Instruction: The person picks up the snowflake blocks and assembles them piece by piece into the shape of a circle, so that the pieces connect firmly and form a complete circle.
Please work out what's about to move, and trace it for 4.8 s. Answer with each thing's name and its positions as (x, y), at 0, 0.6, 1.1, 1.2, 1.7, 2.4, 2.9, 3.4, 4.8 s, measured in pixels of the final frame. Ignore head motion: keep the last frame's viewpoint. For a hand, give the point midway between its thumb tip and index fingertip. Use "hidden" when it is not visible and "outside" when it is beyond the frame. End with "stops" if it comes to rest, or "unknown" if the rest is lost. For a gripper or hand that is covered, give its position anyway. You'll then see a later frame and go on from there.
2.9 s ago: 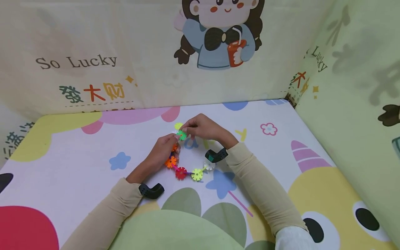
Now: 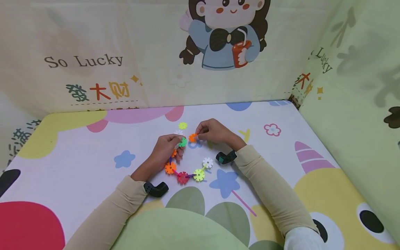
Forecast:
multicolored snowflake block chain: (182, 176) (183, 176) (183, 177) (183, 177) (183, 177) (183, 178) (193, 175) stops
green snowflake block: (182, 142) (181, 143) (182, 143) (182, 144) (181, 145) (180, 146) (182, 144) (177, 148) (175, 148)
orange snowflake block: (193, 138) (190, 142) (189, 142) (189, 142) (187, 143) (185, 143) (188, 140) (181, 143) (180, 141)
right hand: (196, 137) (193, 142) (191, 142) (191, 143) (190, 145) (187, 146) (191, 141) (194, 138) (184, 122)

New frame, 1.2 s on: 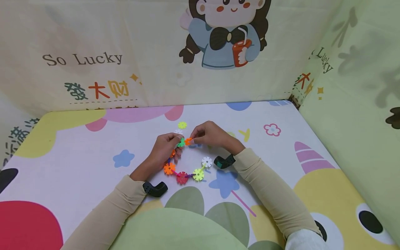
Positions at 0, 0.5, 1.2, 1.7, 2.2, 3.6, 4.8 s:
multicolored snowflake block chain: (182, 176) (182, 176) (182, 177) (192, 175) stops
orange snowflake block: (188, 142) (187, 143) (184, 143) (187, 140) (180, 142) stops
right hand: (190, 142) (189, 144) (186, 145) (190, 140) (194, 137) (183, 122) (187, 125)

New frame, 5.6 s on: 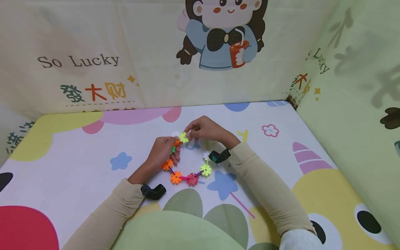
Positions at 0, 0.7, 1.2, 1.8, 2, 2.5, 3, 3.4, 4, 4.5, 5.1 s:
multicolored snowflake block chain: (193, 178) (192, 178) (191, 178) (191, 178) (192, 179) (190, 178) (195, 178) (192, 178) (191, 178) (195, 174) (200, 170)
green snowflake block: (173, 149) (173, 149) (173, 151) (172, 151) (173, 151) (166, 149) (162, 160) (161, 158) (161, 158) (163, 156) (167, 155)
orange snowflake block: (177, 143) (176, 144) (176, 145) (175, 145) (176, 146) (171, 143) (167, 151) (166, 152) (167, 151) (168, 148) (171, 147)
yellow snowflake block: (184, 138) (182, 139) (181, 141) (180, 140) (181, 140) (177, 139) (173, 147) (173, 148) (173, 147) (173, 145) (175, 142)
white snowflake block: (176, 134) (176, 134) (176, 134) (176, 134) (176, 134) (176, 134) (176, 135) (175, 134) (177, 135) (180, 135) (186, 136)
left hand: (177, 144) (177, 144) (176, 144) (176, 143) (177, 143) (175, 140) (171, 147) (170, 147) (171, 148) (170, 145) (173, 142)
right hand: (185, 135) (183, 136) (182, 138) (181, 138) (182, 137) (186, 133) (179, 132) (175, 131) (176, 134) (181, 134) (189, 136)

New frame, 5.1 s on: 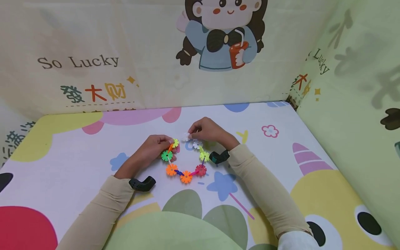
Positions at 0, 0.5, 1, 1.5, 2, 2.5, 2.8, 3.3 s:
right hand: (188, 137) (187, 141) (184, 143) (184, 143) (199, 141) (196, 140) stops

